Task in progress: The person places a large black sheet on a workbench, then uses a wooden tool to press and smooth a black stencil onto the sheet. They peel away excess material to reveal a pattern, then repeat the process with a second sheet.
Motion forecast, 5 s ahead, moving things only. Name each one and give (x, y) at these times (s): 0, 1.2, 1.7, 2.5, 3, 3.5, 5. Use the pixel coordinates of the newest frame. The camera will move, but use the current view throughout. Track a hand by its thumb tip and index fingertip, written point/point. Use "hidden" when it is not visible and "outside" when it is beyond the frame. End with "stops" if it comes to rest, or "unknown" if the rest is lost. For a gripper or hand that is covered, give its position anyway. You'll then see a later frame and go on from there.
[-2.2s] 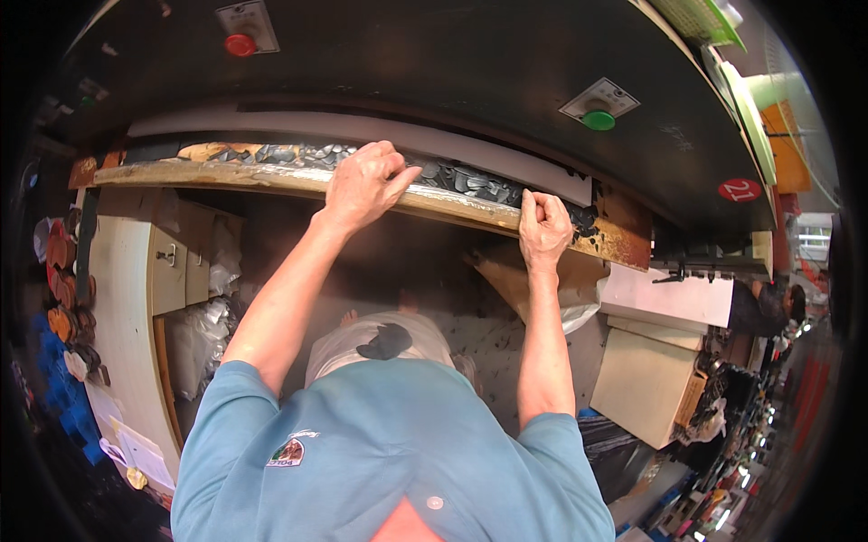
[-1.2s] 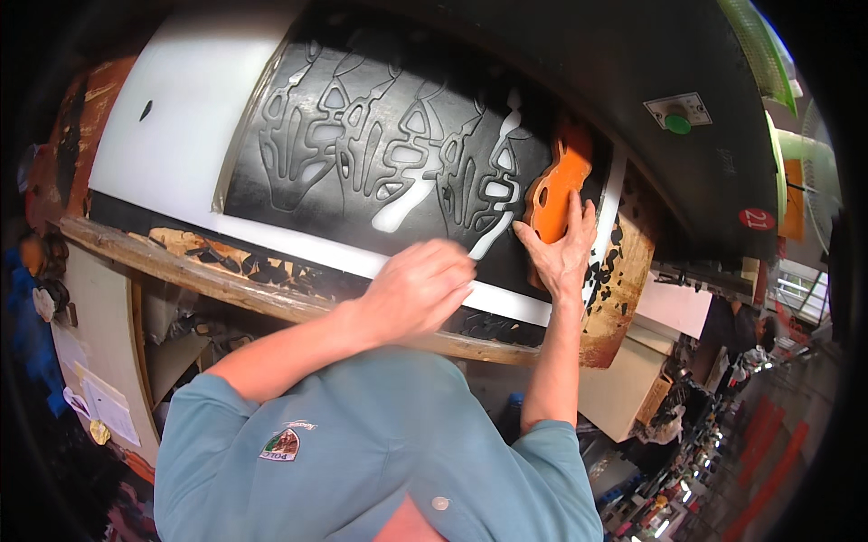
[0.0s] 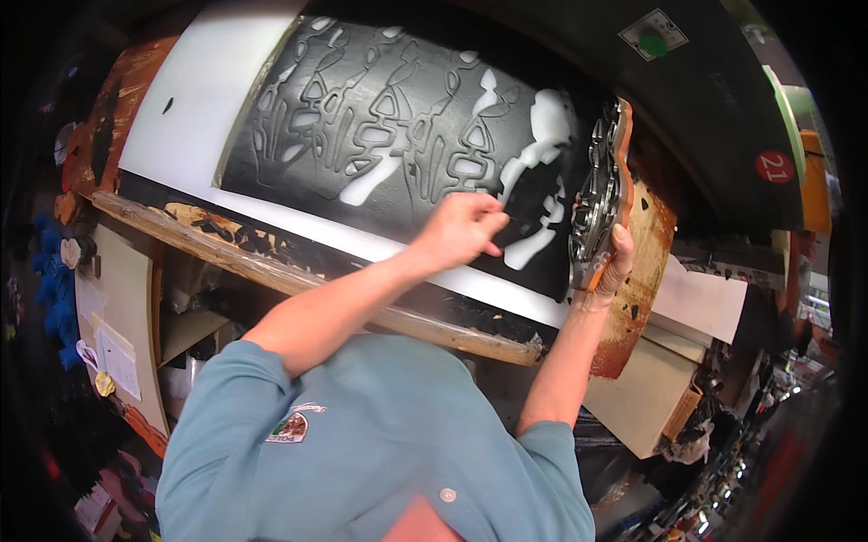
orange cutting die: (602, 190) (552, 229) stops
bunch of black perforated cut pieces: (532, 196) (526, 146) (455, 184) (284, 119) (270, 133) (315, 102) (497, 59)
left hand: (505, 217)/(503, 223) (472, 196)/(481, 201) (430, 223)/(439, 224) (240, 171)/(227, 155) (242, 151)/(263, 141) (236, 149)/(223, 129) (244, 119)/(253, 112)
right hand: (618, 226)/(604, 193) (568, 167)/(557, 173) (510, 257)/(532, 193) (304, 158)/(269, 124) (272, 197)/(274, 133) (334, 100)/(325, 101) (568, 69)/(554, 64)

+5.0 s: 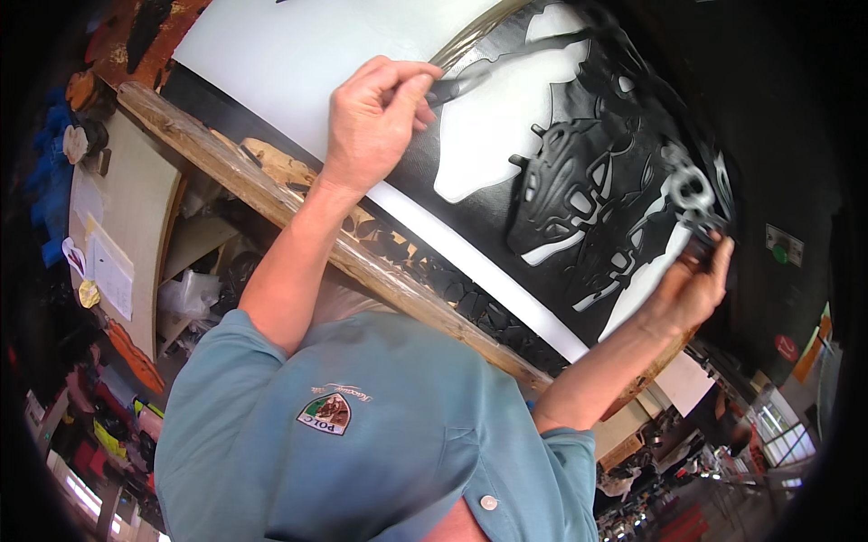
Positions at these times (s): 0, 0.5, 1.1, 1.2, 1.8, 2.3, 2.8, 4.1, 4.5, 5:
bunch of black perforated cut pieces: (689, 183) (728, 295) (567, 187) (551, 185) (581, 201) (593, 197) (614, 205) (614, 260) (647, 263) (647, 266)
black scrap strip: (502, 61) (482, 53) (499, 80) stops
black scrap strip: hidden hidden hidden hidden hidden hidden (569, 164) (561, 119) stops
left hand: (431, 79)/(444, 74) (411, 66)/(420, 52) (507, 234)/(503, 205) (512, 226)/(504, 203) (549, 220)/(555, 189) (573, 205)/(556, 187) (532, 173)/(539, 177) (592, 248)/(586, 250) (573, 275)/(589, 256) (619, 272)/(615, 261)
right hand: (732, 244)/(725, 229) (748, 317)/(765, 317) (566, 224)/(582, 192) (559, 221)/(567, 190) (575, 224)/(581, 199) (582, 223)/(585, 198) (634, 242)/(633, 222) (574, 280)/(604, 263) (639, 299)/(643, 280) (634, 292)/(635, 277)

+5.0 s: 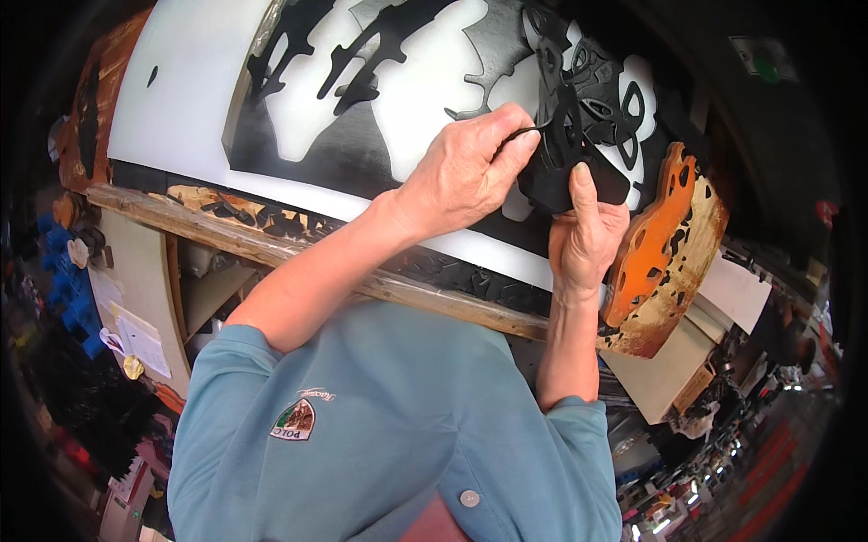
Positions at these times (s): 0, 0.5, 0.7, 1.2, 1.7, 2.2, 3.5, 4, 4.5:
bunch of black perforated cut pieces: (576, 129) (726, 191) (769, 277) (627, 213) (696, 386) (683, 499) outside outside outside
black scrap strip: (529, 131) (435, 38) (486, 56) (499, 71) stops
left hand: (538, 151)/(530, 141) (370, 32)/(389, 56) (410, 54)/(418, 78) (454, 193)/(456, 139) (665, 285)/(662, 254) (627, 236)/(623, 206) (533, 203)/(580, 207) (539, 321)/(553, 217) (308, 126)/(311, 88)
right hand: (578, 170)/(572, 151) (766, 279)/(766, 260) (754, 273)/(767, 270) (645, 241)/(655, 207) (728, 283)/(749, 179) (645, 283)/(668, 198) (704, 289)/(720, 263) (569, 292)/(587, 261) (530, 129)/(548, 82)

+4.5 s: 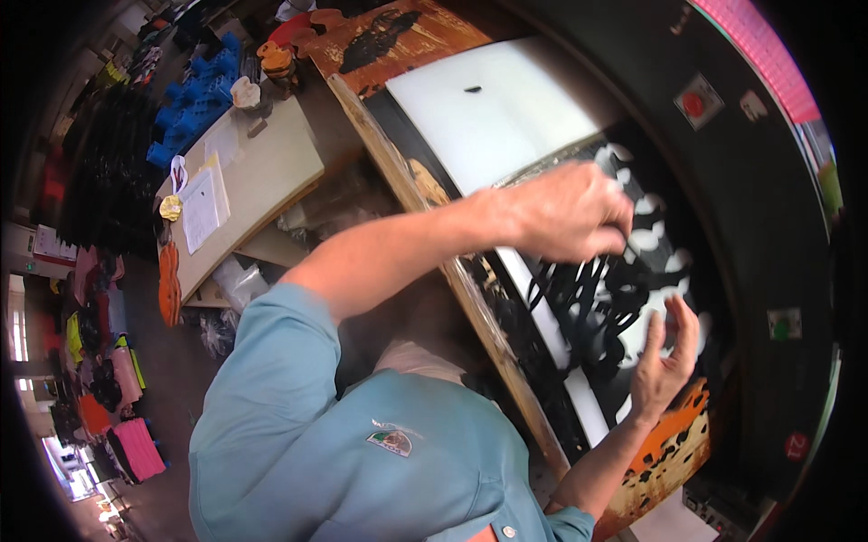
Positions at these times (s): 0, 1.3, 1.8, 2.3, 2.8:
orange cutting die: (670, 427) (670, 427) (676, 418) (667, 425) (674, 450)
bunch of black perforated cut pieces: (593, 298) (379, 38) (376, 32) (379, 34) (446, 49)
left hand: (618, 246)/(622, 233) (358, 67)/(349, 51) (360, 54)/(334, 56) (350, 61)/(330, 53) (564, 345)/(597, 334)
right hand: (653, 317)/(673, 299) (613, 328)/(618, 318) (656, 431)/(674, 445) (614, 439)/(664, 445) (646, 469)/(669, 454)

